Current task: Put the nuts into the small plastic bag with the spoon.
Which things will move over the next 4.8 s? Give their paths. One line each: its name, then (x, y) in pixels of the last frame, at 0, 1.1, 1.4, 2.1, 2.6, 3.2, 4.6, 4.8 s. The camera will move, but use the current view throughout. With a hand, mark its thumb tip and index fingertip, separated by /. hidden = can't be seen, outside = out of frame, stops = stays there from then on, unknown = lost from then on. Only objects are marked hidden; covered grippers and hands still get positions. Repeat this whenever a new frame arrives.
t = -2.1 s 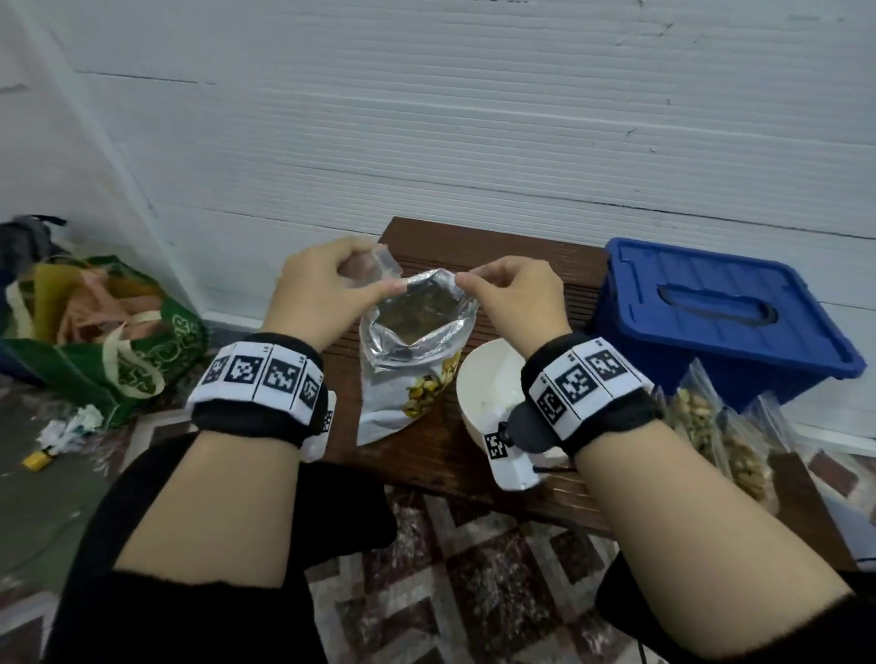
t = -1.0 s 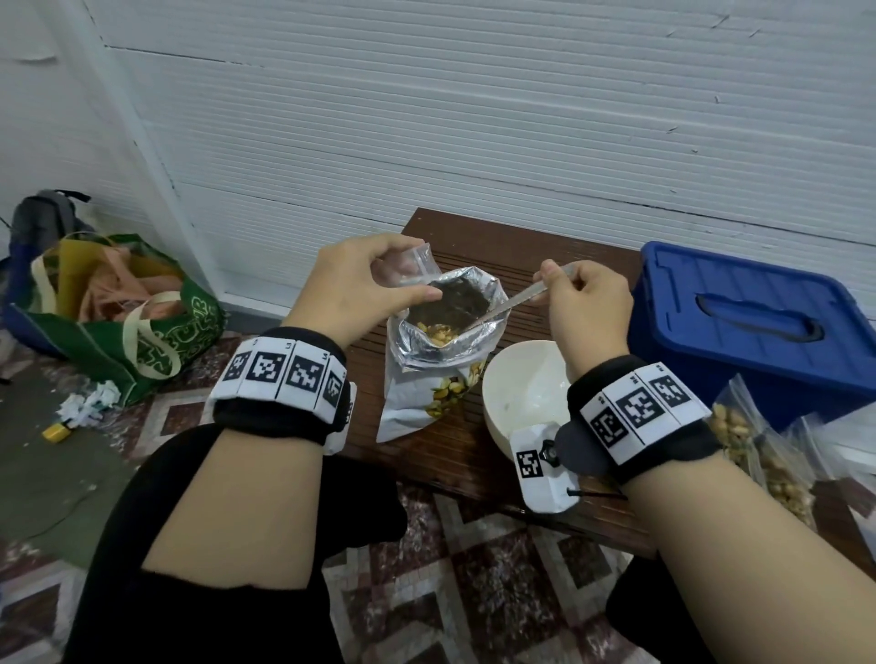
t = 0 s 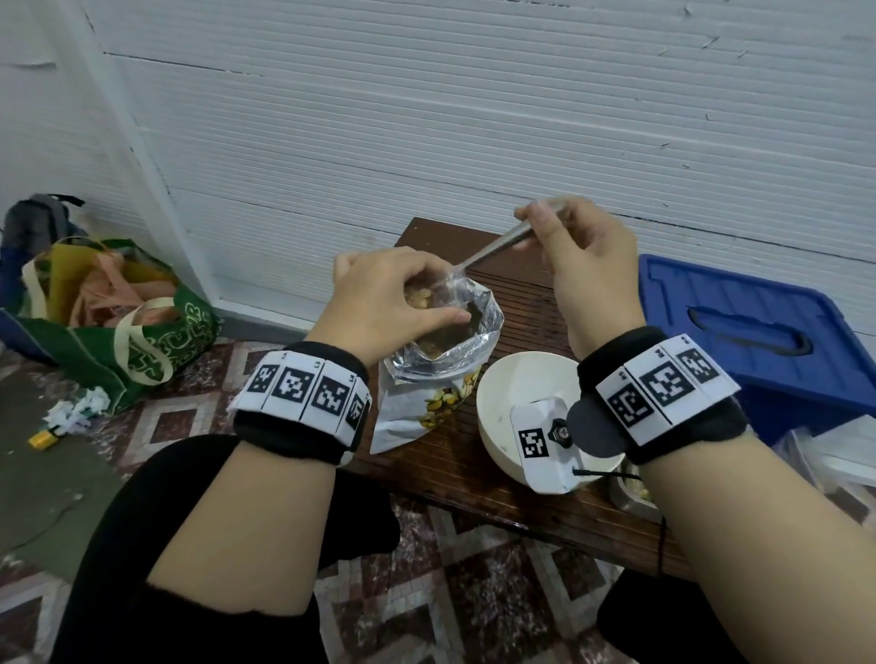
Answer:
metal spoon: (490, 249) (482, 318) (495, 313) (525, 259) (499, 236) (477, 296) (521, 251) (511, 251)
small clear plastic bag: (424, 294) (408, 281) (407, 281) (420, 292) (431, 285) (413, 289) (423, 293) (432, 295)
left hand: (487, 323)/(461, 291) (449, 305)/(428, 280) (445, 304)/(428, 277) (468, 324)/(446, 287) (488, 304)/(460, 277) (453, 318)/(436, 288) (466, 316)/(439, 290) (473, 317)/(448, 278)
right hand: (531, 205)/(514, 220) (482, 295)/(485, 320) (554, 268)/(536, 286) (585, 205)/(564, 225) (549, 184)/(533, 195) (482, 262)/(473, 268) (581, 193)/(557, 217) (562, 189)/(541, 214)

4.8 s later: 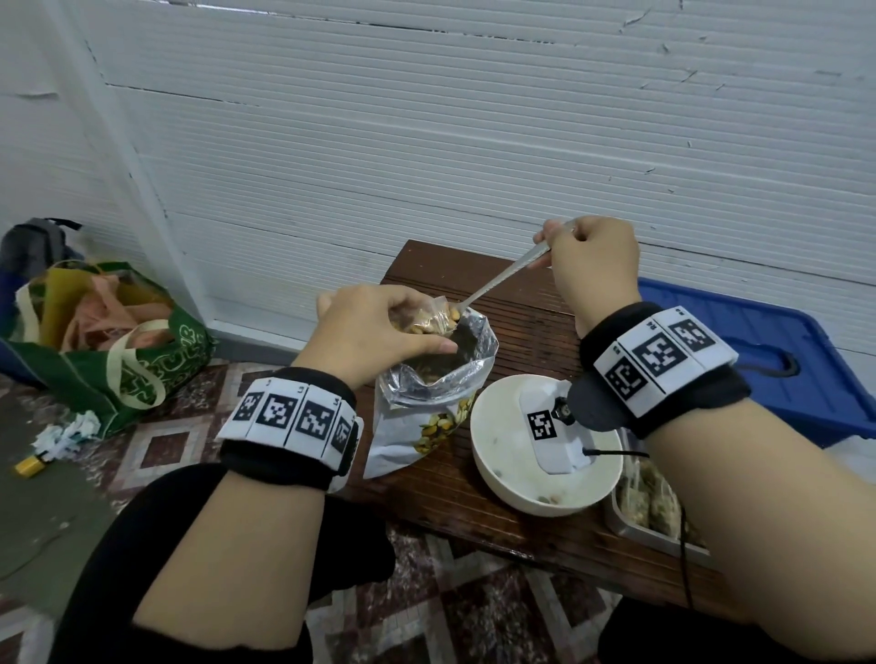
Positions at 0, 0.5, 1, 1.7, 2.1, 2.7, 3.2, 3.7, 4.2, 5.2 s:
metal spoon: (501, 278) (511, 230) (486, 315) (485, 322) stops
small clear plastic bag: (424, 322) (395, 293) (418, 280) (580, 326) (690, 407) (723, 439) (712, 430) (663, 439) stops
left hand: (464, 344)/(440, 305) (440, 307)/(414, 303) (447, 288)/(437, 276) (595, 347)/(587, 306) (703, 442)/(689, 358) (708, 458)/(711, 417) (689, 441)/(692, 412) (679, 471)/(662, 425) (628, 429)/(609, 384) (565, 411)/(557, 404)
right hand: (548, 219)/(529, 243) (584, 180)/(562, 191) (476, 306)/(482, 326) (608, 298)/(596, 331) (697, 369)/(696, 392) (722, 409)/(741, 446) (728, 392)/(750, 436) (728, 392)/(747, 417) (715, 381)/(728, 403) (653, 398)/(667, 418)

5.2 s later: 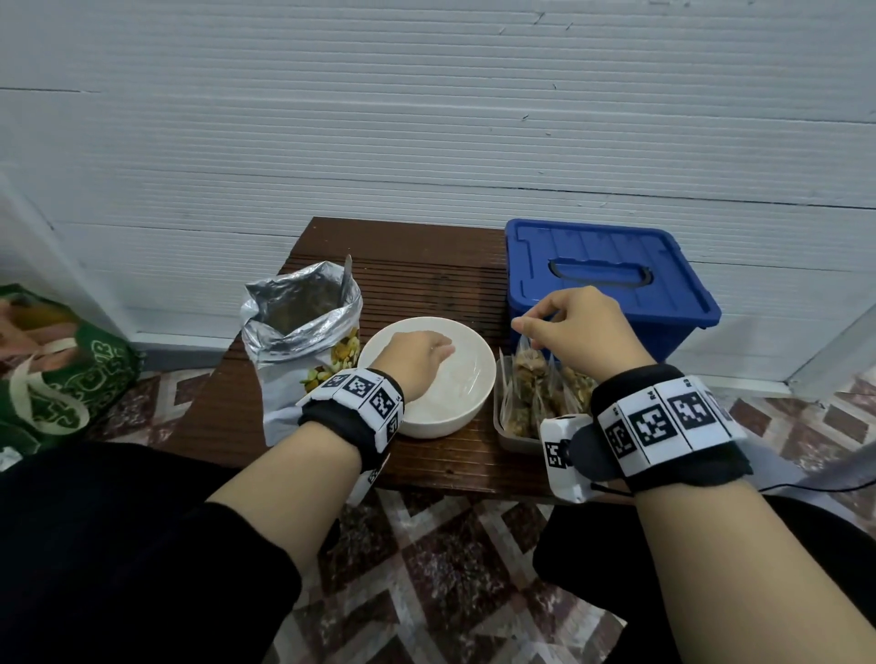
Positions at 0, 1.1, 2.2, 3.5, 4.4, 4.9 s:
metal spoon: (346, 278) (346, 278) (346, 278) (346, 278) (350, 282) (340, 310)
small clear plastic bag: hidden (482, 318) (492, 336) (442, 306) (269, 270) (279, 277)
left hand: (450, 349)/(449, 345) (461, 289)/(470, 289) (513, 392)/(509, 309) (469, 331)/(458, 291) (309, 284)/(293, 268) (320, 295)/(308, 268)
right hand: (507, 318)/(519, 333) (507, 314)/(513, 321) (490, 329)/(502, 299) (492, 272)/(485, 296) (344, 275)/(348, 285) (338, 311)/(347, 327)

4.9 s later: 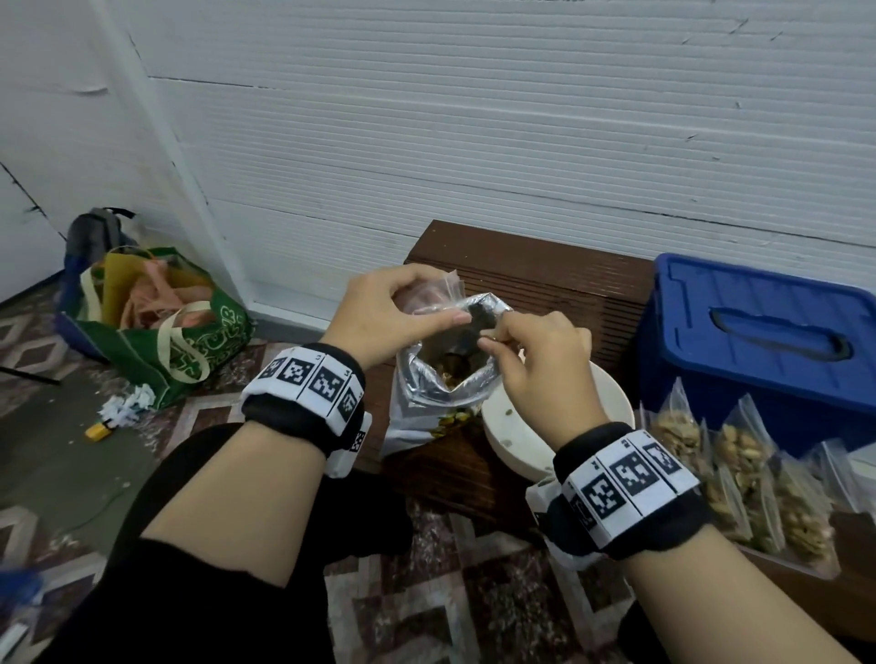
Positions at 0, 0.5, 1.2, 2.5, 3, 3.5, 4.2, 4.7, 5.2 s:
metal spoon: (485, 338) (491, 356) (531, 285) (475, 301) (470, 304) (503, 297) (493, 256) (514, 227) (506, 270)
small clear plastic bag: (431, 296) (432, 296) (401, 298) (399, 283) (399, 283) (382, 282) (412, 297) (393, 285) (381, 293)
left hand: (472, 322)/(456, 288) (469, 323)/(450, 281) (436, 326)/(422, 289) (433, 291)/(421, 290) (436, 294)/(420, 290) (414, 288)/(404, 283) (452, 322)/(433, 288) (429, 292)/(411, 284) (410, 279)/(396, 282)
right hand: (483, 339)/(492, 359) (520, 314)/(526, 339) (612, 233)/(605, 256) (486, 271)/(493, 290) (470, 297)/(486, 317) (560, 237)/(564, 257) (547, 195)/(550, 216) (591, 165)/(596, 184) (566, 213)/(571, 233)

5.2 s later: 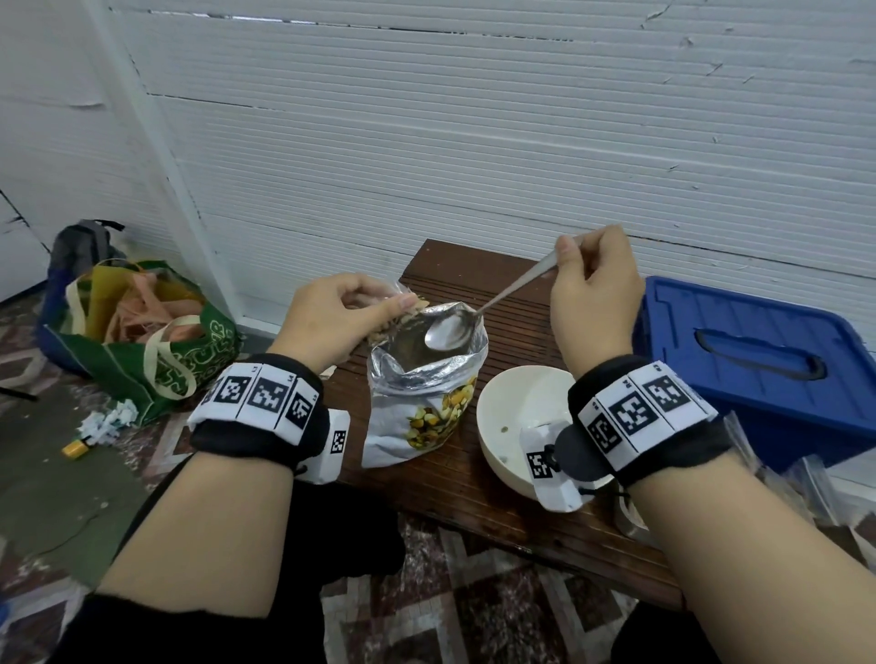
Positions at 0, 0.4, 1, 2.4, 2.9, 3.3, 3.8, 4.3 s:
metal spoon: (506, 292) (490, 304) (478, 338) (508, 275) (512, 250) (520, 284) (489, 320) hidden
small clear plastic bag: (385, 312) (392, 324) (395, 328) (415, 314) (422, 305) (412, 288) (421, 286) (518, 285)
left hand: (413, 299)/(398, 302) (428, 298)/(411, 304) (432, 310)/(419, 311) (451, 330)/(434, 308) (450, 320)/(426, 303) (430, 289)/(425, 277) (441, 279)/(439, 267) (535, 282)/(539, 267)
right hand: (562, 239)/(567, 258) (520, 258)/(521, 277) (472, 315)/(488, 331) (566, 221)/(562, 236) (581, 196)/(586, 214) (592, 224)/(596, 245) (485, 303)/(504, 320) (567, 256)/(546, 292)

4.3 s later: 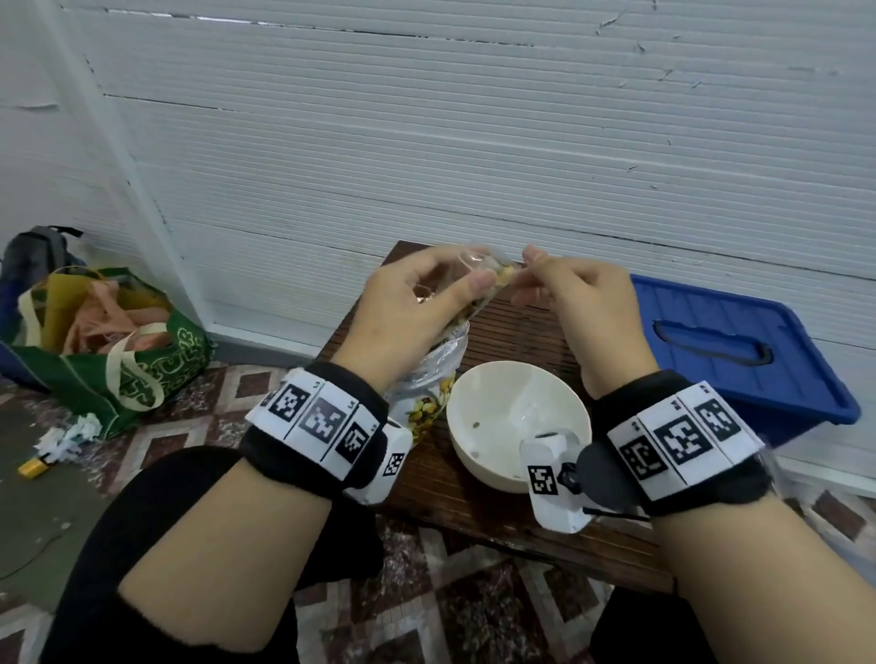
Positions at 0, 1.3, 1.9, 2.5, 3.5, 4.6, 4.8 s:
small clear plastic bag: (478, 279) (585, 403) (752, 431) (714, 471) (746, 438) (674, 450) (662, 456)
left hand: (493, 276)/(496, 261) (599, 428)/(585, 387) (643, 456)/(629, 412) (644, 459)/(635, 416) (602, 442)/(590, 404) (596, 445)/(581, 406) (594, 446)/(579, 407)
right hand: (524, 250)/(506, 286) (588, 375)/(602, 395) (770, 397)/(776, 417) (693, 447)/(720, 466) (750, 399)/(767, 427) (679, 433)/(695, 437) (639, 427)/(671, 436)

